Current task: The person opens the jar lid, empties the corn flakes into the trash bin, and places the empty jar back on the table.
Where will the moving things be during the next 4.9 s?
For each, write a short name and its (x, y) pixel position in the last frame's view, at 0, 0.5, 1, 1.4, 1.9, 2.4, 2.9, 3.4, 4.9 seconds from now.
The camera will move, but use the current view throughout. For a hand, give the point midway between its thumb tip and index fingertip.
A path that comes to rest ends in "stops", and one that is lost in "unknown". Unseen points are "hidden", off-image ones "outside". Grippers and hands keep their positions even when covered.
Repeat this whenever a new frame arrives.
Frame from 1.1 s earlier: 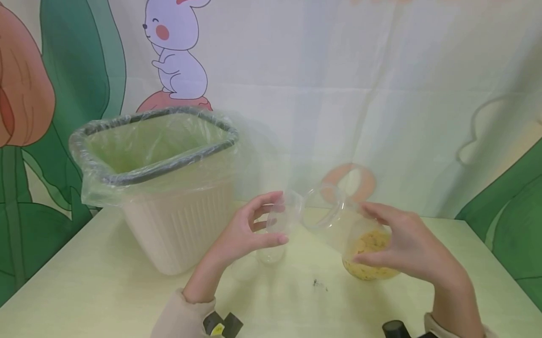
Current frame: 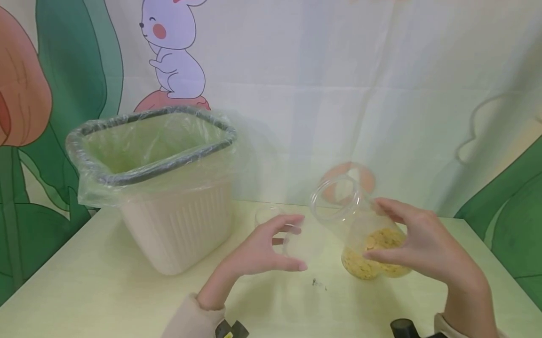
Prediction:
clear plastic jar lid: (303, 240) (316, 264) (315, 277) (310, 284) (307, 290) stops
left hand: (302, 234) (314, 255) (314, 268) (309, 272) (303, 277) (303, 280) (304, 279) (307, 271) (283, 224)

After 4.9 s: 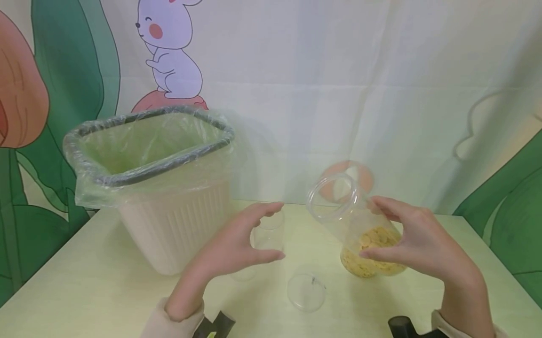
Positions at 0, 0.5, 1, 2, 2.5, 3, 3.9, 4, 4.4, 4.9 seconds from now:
tall clear plastic jar: (357, 224) (356, 225) (355, 227) (352, 228) (352, 228) (351, 228) (350, 228) (349, 228) (349, 228) (341, 227)
left hand: (282, 223) (262, 208) (239, 197) (171, 174) (134, 165) (112, 162) (102, 166) (103, 167) stops
right hand: (354, 221) (354, 223) (352, 222) (350, 224) (350, 224) (349, 224) (349, 224) (349, 224) (349, 225) (339, 221)

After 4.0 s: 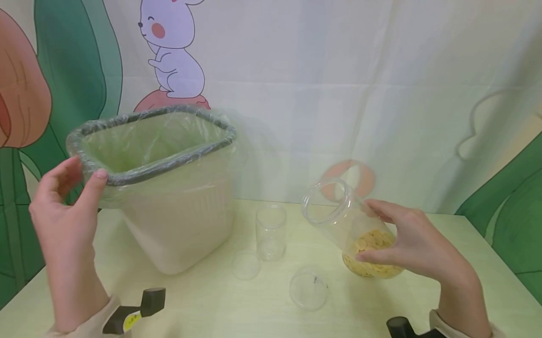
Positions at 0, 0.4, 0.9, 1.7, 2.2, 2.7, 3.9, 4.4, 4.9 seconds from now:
tall clear plastic jar: (352, 228) (352, 228) (344, 227) (320, 202) (311, 191) (298, 177) (259, 139) (250, 127) (243, 116)
right hand: (352, 225) (352, 225) (341, 221) (323, 202) (313, 193) (303, 181) (267, 148) (258, 138) (252, 127)

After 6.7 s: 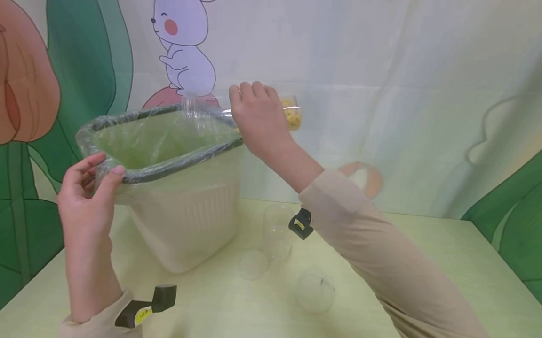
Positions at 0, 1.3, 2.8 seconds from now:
tall clear plastic jar: (242, 113) (228, 112) (232, 88)
right hand: (248, 111) (220, 109) (233, 95)

